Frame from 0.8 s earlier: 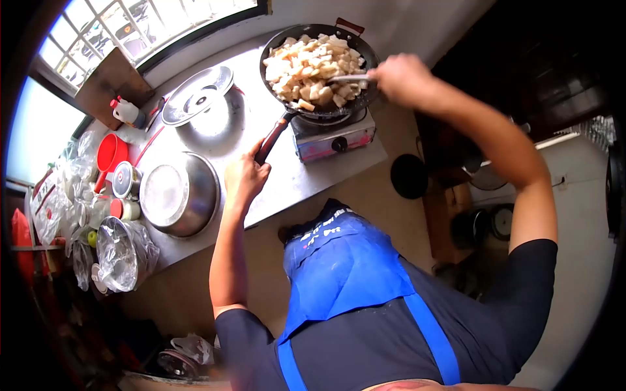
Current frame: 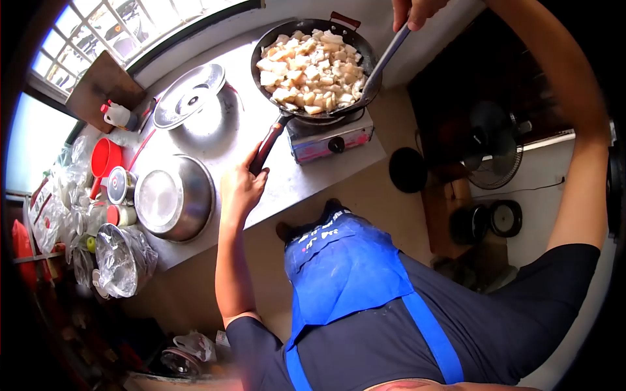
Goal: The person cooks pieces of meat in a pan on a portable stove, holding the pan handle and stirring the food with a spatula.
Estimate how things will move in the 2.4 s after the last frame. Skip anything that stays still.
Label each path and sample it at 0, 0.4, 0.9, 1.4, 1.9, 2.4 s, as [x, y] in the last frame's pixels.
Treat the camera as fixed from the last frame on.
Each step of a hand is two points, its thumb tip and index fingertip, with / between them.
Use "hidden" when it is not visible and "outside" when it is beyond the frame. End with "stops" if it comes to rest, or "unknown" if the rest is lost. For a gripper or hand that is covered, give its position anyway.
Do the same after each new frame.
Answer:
metal spatula: [384, 61] [347, 75] [344, 89] [350, 92] [359, 100] [367, 96]
right hand: [415, 31]/[397, 29] [376, 66]/[376, 60] [379, 108]/[369, 94] [366, 108]/[357, 107] [378, 127]/[369, 115] [386, 130]/[383, 113]

